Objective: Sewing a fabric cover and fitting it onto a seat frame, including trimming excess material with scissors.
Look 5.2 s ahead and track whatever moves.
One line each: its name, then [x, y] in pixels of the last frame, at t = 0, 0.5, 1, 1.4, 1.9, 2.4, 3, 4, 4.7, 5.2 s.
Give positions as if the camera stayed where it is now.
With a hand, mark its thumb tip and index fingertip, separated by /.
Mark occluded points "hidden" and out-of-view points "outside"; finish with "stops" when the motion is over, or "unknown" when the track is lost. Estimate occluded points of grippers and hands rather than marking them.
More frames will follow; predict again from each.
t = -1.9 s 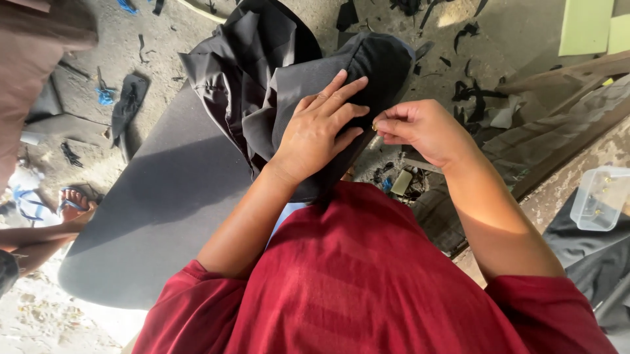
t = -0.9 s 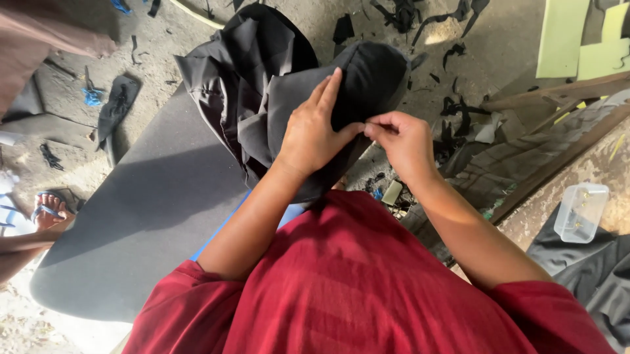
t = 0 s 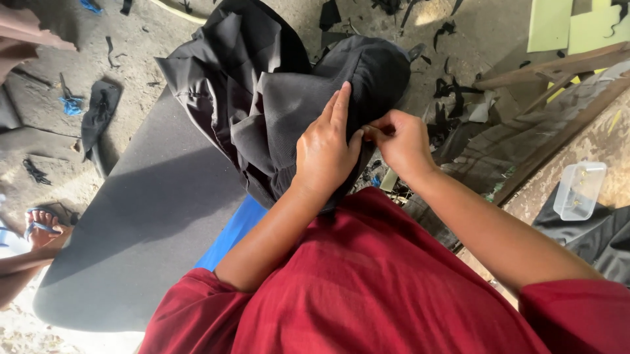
black fabric seat cover: [285, 103] [285, 120] [285, 138] [300, 146] [297, 137] [283, 144] [252, 160] [280, 157] [275, 162] [281, 160]
long blue and black seat: [236, 226] [261, 248] [217, 293] [234, 307] [233, 300] [213, 286] [179, 287] [213, 266] [261, 274] [270, 267]
left hand: [358, 135]/[345, 81] [280, 136]/[284, 124] [293, 196]/[268, 175] [272, 224]/[268, 224] [295, 232]/[299, 217] [292, 224]/[299, 213] [264, 246]/[265, 236] [289, 217]/[290, 209] [292, 215]/[286, 213] [293, 220]/[297, 217]
right hand: [362, 129]/[368, 125] [396, 96]/[409, 97] [393, 40]/[380, 18] [413, 62]/[373, 36] [403, 48]/[391, 52] [334, 198]/[340, 201] [293, 202]/[303, 213] [314, 213]/[324, 210] [306, 211]/[316, 213] [305, 210]/[314, 215]

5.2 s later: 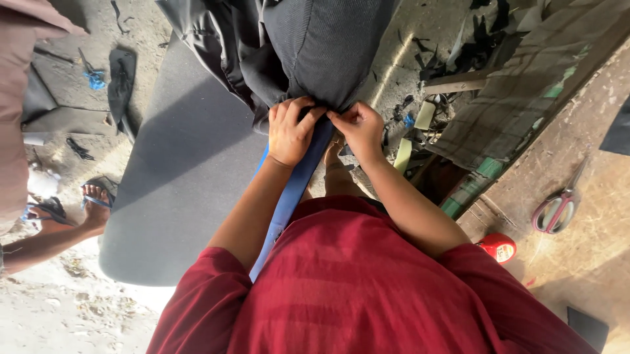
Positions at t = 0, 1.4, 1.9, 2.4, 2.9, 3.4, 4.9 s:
black fabric seat cover: [295, 44] outside [264, 4] [307, 43] [282, 66] [285, 69] [287, 62]
long blue and black seat: [300, 177] [300, 128] [312, 157] [313, 158] [234, 192] stops
left hand: [318, 113]/[322, 111] [299, 130]/[286, 126] [311, 127]/[296, 123] [327, 110]/[315, 106] [325, 114]/[315, 110] [325, 119]/[315, 115] [332, 118]/[308, 105]
right hand: [331, 113]/[342, 118] outside unknown

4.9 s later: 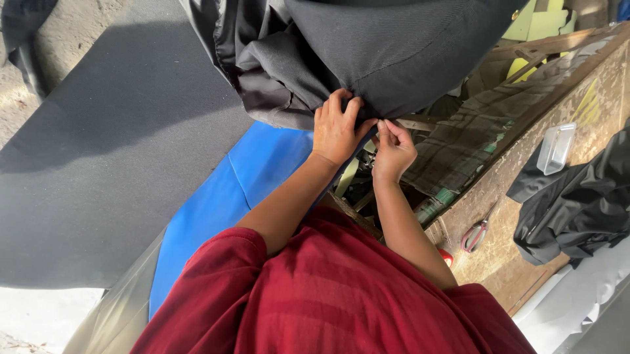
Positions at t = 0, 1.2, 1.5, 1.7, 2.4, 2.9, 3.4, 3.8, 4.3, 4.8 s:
black fabric seat cover: [345, 54] [343, 26] outside outside [346, 27] [355, 8] [357, 27] [352, 38] outside outside
long blue and black seat: [251, 177] [250, 175] [271, 155] [286, 140] [266, 135] [261, 114] [251, 168] [233, 201] [252, 145] [363, 48]
left hand: [375, 122]/[357, 103] [354, 101]/[339, 91] [359, 97]/[345, 84] [350, 96]/[340, 91] [306, 94]/[285, 109] [267, 134]/[251, 131] [277, 160]/[264, 153] [271, 163]/[245, 169] outside outside
right hand: [379, 122]/[385, 121] [432, 105]/[437, 103] outside outside outside outside outside outside outside [519, 4]/outside

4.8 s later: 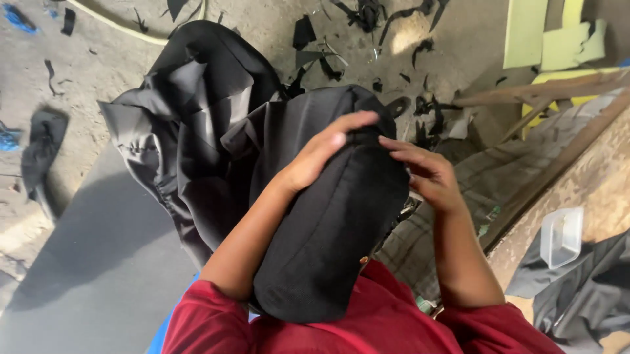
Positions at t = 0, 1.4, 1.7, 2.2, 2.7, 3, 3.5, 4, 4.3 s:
black fabric seat cover: [271, 162] [272, 238] [269, 248] [243, 251] [227, 280] [223, 287] [233, 282] [243, 281] [238, 274]
long blue and black seat: [167, 329] outside outside outside outside outside outside outside outside
gold thumbtack: hidden hidden hidden hidden [296, 320] [291, 314] [283, 329] [293, 324] [293, 313]
left hand: [341, 138]/[368, 122] [272, 325]/[264, 312] [251, 324]/[262, 309] [264, 308]/[262, 305] [266, 322]/[276, 318] [266, 337]/[277, 322] [269, 331]/[279, 317] [275, 312]/[290, 303] [274, 310]/[290, 300]
right hand: [403, 179]/[391, 156] [409, 159]/[403, 146] [318, 310]/[315, 305] [254, 312]/[262, 309] [300, 322]/[300, 314] [293, 316]/[294, 311] [282, 332]/[282, 331] [296, 325]/[297, 326] [295, 314]/[296, 311]

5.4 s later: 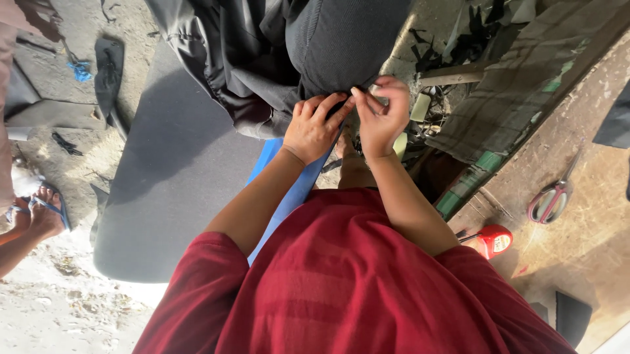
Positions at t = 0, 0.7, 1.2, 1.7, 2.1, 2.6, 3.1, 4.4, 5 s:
black fabric seat cover: [290, 54] [285, 62] [281, 69] [279, 105] [273, 111] [262, 113] [262, 129] [215, 233] [173, 298]
long blue and black seat: [295, 192] [283, 188] [263, 205] [261, 231] [243, 246] [255, 235] [246, 253] [219, 291] [205, 319]
left hand: [340, 120]/[354, 103] [279, 110]/[281, 101] [242, 179]/[228, 166] [241, 233]/[227, 223] [228, 224]/[223, 218] [236, 193]/[234, 165] [202, 214]/[217, 226] outside/[113, 348] outside
right hand: [356, 86]/[368, 88] [319, 133]/[306, 122] [317, 131]/[303, 116] [293, 160]/[294, 141] [271, 209]/[255, 183] [270, 209]/[263, 182] [264, 208]/[257, 195] [252, 235]/[245, 198] [258, 233]/[247, 199]

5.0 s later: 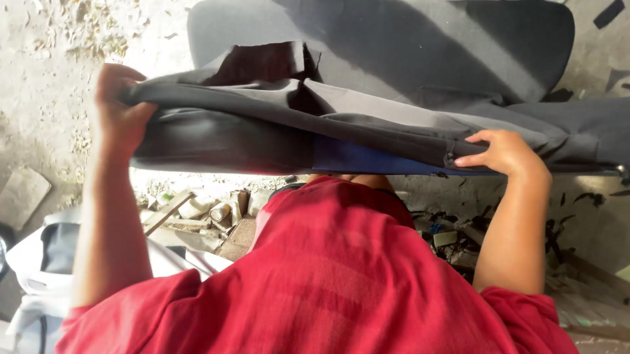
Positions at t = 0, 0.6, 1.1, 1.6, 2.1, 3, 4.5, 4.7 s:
black fabric seat cover: [384, 118] [360, 130] [212, 130] [176, 142] [197, 142] [232, 144] [386, 143] [385, 144]
long blue and black seat: [364, 157] [398, 175] [262, 175] [245, 181] [272, 182] [295, 181] [377, 190] [404, 199]
left hand: [150, 103]/[138, 84] [147, 123]/[142, 98] [113, 146]/[97, 135] [89, 166]/[87, 166] [116, 167]/[103, 159] [127, 148]/[141, 109] [352, 181]/[380, 172] [343, 181]/[374, 173]
right hand: [458, 167]/[466, 143] [228, 131]/[227, 115] [225, 144]/[217, 127] [226, 151]/[228, 141] [229, 181]/[224, 187] [197, 171]/[200, 105] [223, 185]/[245, 135] [356, 146]/[361, 148]

